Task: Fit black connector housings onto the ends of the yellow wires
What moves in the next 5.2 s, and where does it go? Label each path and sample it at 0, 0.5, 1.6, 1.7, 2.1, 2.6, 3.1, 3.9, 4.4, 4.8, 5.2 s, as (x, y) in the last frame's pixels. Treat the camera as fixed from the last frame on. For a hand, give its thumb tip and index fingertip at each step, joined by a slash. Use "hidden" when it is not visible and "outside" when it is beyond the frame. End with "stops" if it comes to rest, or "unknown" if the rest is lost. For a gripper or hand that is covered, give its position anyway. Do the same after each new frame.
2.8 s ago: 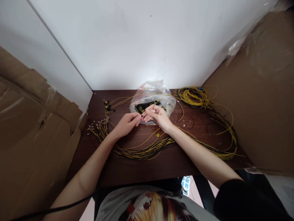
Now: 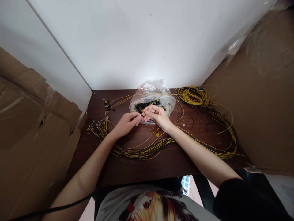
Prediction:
left hand: (142, 117)/(138, 125) (142, 117)/(138, 125) (142, 117)/(138, 125) (142, 117)/(138, 125) (142, 117)/(137, 125) (142, 117)/(138, 125) (142, 117)/(137, 125) (141, 116)/(143, 118) (143, 117)/(141, 118) (143, 120)/(141, 123) (142, 120)/(140, 125)

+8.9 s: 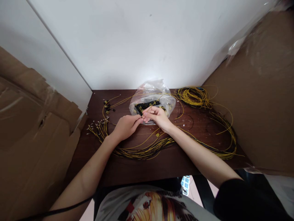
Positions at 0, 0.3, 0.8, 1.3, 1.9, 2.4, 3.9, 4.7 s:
left hand: (142, 120)/(139, 125) (141, 120)/(139, 125) (141, 120)/(138, 125) (141, 120)/(138, 125) (141, 120)/(138, 125) (142, 120)/(139, 125) (140, 117)/(137, 122) (139, 117)/(139, 117)
right hand: (144, 114)/(144, 113) (145, 112)/(145, 112) (145, 112)/(145, 112) (145, 112)/(145, 112) (144, 112)/(145, 112) (144, 112)/(146, 112) (147, 108)/(148, 110) (143, 114)/(143, 115)

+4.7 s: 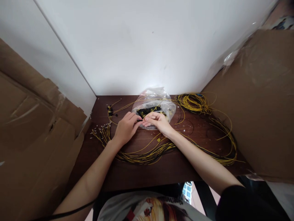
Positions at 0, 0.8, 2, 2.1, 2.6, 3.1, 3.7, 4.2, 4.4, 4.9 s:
small black connector housing: (142, 120) (143, 120) (143, 120) (143, 119) (143, 119) (142, 120) (140, 113) (143, 119) stops
left hand: (142, 122)/(141, 122) (142, 121)/(143, 121) (142, 122)/(143, 121) (141, 121)/(144, 121) (142, 121)/(143, 120) (141, 121)/(143, 121) (138, 118)/(140, 113) (143, 122)/(144, 119) (142, 122)/(143, 121) (141, 122)/(142, 121)

